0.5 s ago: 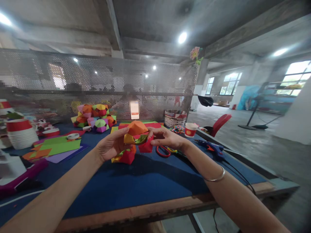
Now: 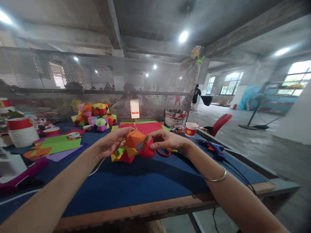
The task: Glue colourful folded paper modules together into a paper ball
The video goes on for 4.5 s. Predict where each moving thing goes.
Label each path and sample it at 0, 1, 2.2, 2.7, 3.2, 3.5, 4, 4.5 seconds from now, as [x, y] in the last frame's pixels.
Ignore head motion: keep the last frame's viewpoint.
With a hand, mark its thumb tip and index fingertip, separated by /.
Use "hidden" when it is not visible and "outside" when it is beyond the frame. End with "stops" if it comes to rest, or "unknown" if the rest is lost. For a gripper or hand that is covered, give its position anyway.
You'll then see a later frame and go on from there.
partly assembled paper ball of orange, red, yellow and green modules: [139, 144] [140, 141] [140, 133] [140, 133] [141, 137] [141, 138] [138, 131] [138, 131]
left hand: [135, 129]/[138, 133] [137, 136]/[141, 134] [136, 130]/[137, 128] [137, 130]/[137, 127] [142, 136]/[143, 128] [142, 137]/[144, 131] [132, 124]/[139, 126] [131, 125]/[140, 127]
right hand: [149, 149]/[151, 148] [149, 144]/[151, 144] [152, 127]/[153, 129] [150, 128]/[149, 129] [148, 134]/[147, 131] [148, 135]/[146, 130] [154, 114]/[146, 121] [139, 139]/[138, 126]

